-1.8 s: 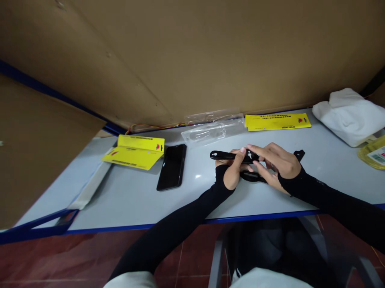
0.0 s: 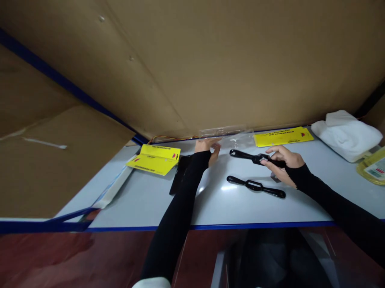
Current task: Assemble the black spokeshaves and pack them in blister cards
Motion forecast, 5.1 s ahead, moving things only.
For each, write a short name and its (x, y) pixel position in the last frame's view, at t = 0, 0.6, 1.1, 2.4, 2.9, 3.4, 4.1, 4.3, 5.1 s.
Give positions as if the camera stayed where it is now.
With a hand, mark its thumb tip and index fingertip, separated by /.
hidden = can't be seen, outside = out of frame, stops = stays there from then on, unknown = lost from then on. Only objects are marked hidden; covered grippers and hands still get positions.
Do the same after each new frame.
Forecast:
black spokeshave: (260, 159) (262, 177) (259, 174) (241, 150) (242, 154) (245, 157) (212, 145) (214, 145) (232, 151)
clear plastic blister: (229, 142) (248, 171) (244, 187) (242, 157) (241, 158) (245, 163) (212, 143) (214, 143) (226, 145)
yellow backing card: (283, 137) (283, 137) (283, 137) (283, 137) (281, 139) (288, 142) (275, 168) (277, 167) (269, 165)
left hand: (224, 146)/(223, 144) (249, 175)/(250, 169) (249, 179)/(259, 171) (242, 153)/(231, 153) (243, 157)/(242, 147) (247, 161)/(245, 144) (224, 143)/(209, 135) (226, 144)/(210, 139) (247, 155)/(235, 149)
right hand: (262, 162)/(267, 157) (264, 177)/(266, 174) (268, 170)/(263, 173) (279, 151)/(281, 139) (277, 150)/(276, 140) (280, 146)/(286, 136) (264, 162)/(271, 162) (264, 160)/(272, 160) (260, 158)/(265, 151)

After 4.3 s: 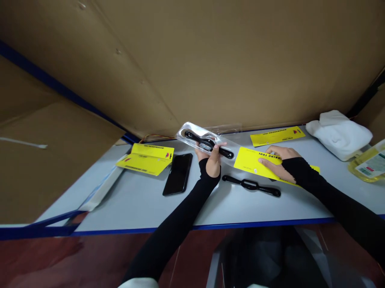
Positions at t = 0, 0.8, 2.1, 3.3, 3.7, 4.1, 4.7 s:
black spokeshave: (208, 144) (227, 151) hidden hidden hidden hidden hidden
clear plastic blister: (208, 142) (220, 145) hidden hidden hidden hidden hidden
yellow backing card: (272, 166) (264, 165) (216, 147) hidden (135, 183) stops
grey metal blade: (273, 174) (273, 174) (273, 174) (273, 174) (273, 174) (272, 171) (266, 153)
left hand: (221, 144)/(205, 138) (242, 154)/(230, 149) (216, 141)/(216, 141) unknown
right hand: (259, 160)/(267, 160) (255, 157)/(260, 150) (263, 158)/(263, 156) (277, 147)/(278, 143) (282, 177)/(276, 162) (275, 177)/(272, 168) (267, 155)/(268, 146)

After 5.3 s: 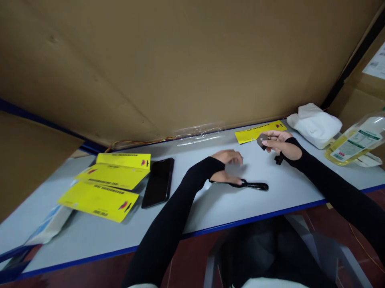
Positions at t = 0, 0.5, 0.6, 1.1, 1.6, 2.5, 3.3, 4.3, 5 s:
black spokeshave: (239, 183) (240, 167) (242, 159) (240, 154) (244, 160) (250, 159) (244, 156) (246, 156) (231, 147)
grey metal blade: (263, 141) (266, 139) (271, 134) (261, 150) (256, 154) (251, 157) (246, 154) (247, 154) (232, 145)
left hand: (242, 176)/(241, 164) (243, 168)/(242, 168) (242, 159)/(241, 159) (243, 148)/(248, 147) (245, 151)/(242, 152) (252, 157)/(247, 151) (247, 154)/(242, 146) (247, 151)/(243, 151) (229, 142)/(225, 143)
right hand: (260, 143)/(262, 136) (262, 141)/(269, 133) (266, 136)/(271, 128) (256, 149)/(261, 146) (252, 154)/(259, 150) (248, 151)/(255, 157) (245, 159)/(251, 162) (248, 157)/(250, 162) (278, 164)/(275, 158)

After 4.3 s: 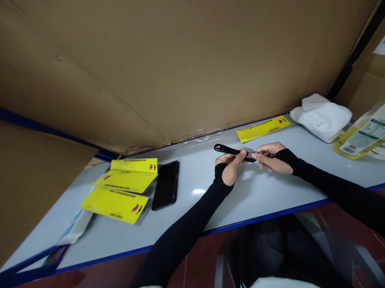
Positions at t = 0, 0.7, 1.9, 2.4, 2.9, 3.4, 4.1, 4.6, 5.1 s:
black spokeshave: (247, 155) (232, 147) (236, 148) (248, 154) (253, 158) (253, 158) (253, 160) (257, 164) (258, 163)
grey metal blade: (248, 154) (232, 145) (237, 148) (249, 153) hidden hidden (254, 158) hidden hidden
small black cap plate: hidden (282, 156) (272, 160) (260, 147) (254, 155) (254, 157) (260, 149) (259, 162) (259, 162)
left hand: (248, 150)/(244, 150) (230, 142)/(226, 143) (236, 143)/(231, 144) (247, 150)/(243, 150) (252, 154)/(249, 153) (252, 153)/(248, 153) (253, 153)/(249, 155) (257, 156)/(254, 158) (258, 156)/(254, 161)
right hand: (249, 156)/(253, 161) (283, 161)/(280, 154) (276, 163)/(271, 163) (256, 148)/(258, 145) (252, 155)/(254, 151) (256, 154)/(252, 154) (264, 145)/(260, 142) (259, 158)/(251, 153) (256, 158)/(256, 153)

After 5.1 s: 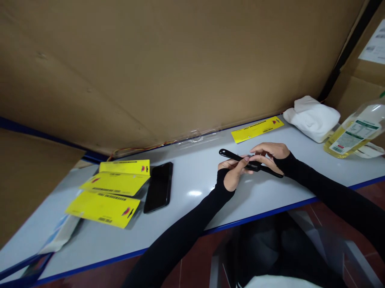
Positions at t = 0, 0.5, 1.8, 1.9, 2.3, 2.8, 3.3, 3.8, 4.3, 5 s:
black spokeshave: (252, 163) (249, 160) (215, 142) (213, 141) (220, 146) (234, 155) stops
small black cap plate: (253, 162) (250, 158) (215, 139) (213, 138) (222, 144) (236, 154) stops
left hand: (251, 156)/(248, 161) (248, 154)/(246, 154) (213, 134)/(210, 138) (210, 133)/(207, 138) (219, 138)/(217, 141) (234, 147)/(234, 150) (233, 147)/(233, 150) (237, 149)/(237, 152) (235, 149)/(235, 151) (233, 147)/(233, 150)
right hand: (249, 158)/(250, 153) (251, 165)/(254, 157) (247, 145)/(248, 149) (239, 154)/(240, 150) (246, 148)/(247, 148) (237, 153)/(237, 152) (237, 154)/(235, 156) (237, 159)/(236, 154) (237, 156)/(238, 156) (245, 160)/(230, 150)

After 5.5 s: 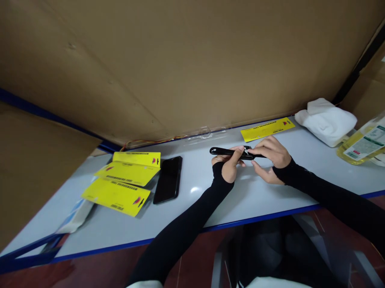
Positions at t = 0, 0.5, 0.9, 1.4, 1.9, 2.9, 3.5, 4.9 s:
black spokeshave: (245, 154) (246, 154) (246, 154) (246, 154) (246, 153) (245, 153) (246, 154) (256, 150)
small black cap plate: (247, 152) (248, 152) (248, 152) (248, 152) (247, 152) (247, 151) (248, 153) (257, 148)
left hand: (244, 146)/(243, 149) (245, 146)/(244, 149) (244, 146)/(244, 149) (245, 146)/(244, 149) (244, 146)/(243, 149) (243, 144)/(242, 148) (244, 145)/(244, 150) (222, 134)/(229, 141)
right hand: (254, 161)/(248, 154) (256, 161)/(254, 160) (254, 164)/(261, 169) (256, 161)/(256, 157) (255, 161)/(251, 155) (255, 162)/(260, 164) (254, 161)/(254, 155) (251, 144)/(256, 148)

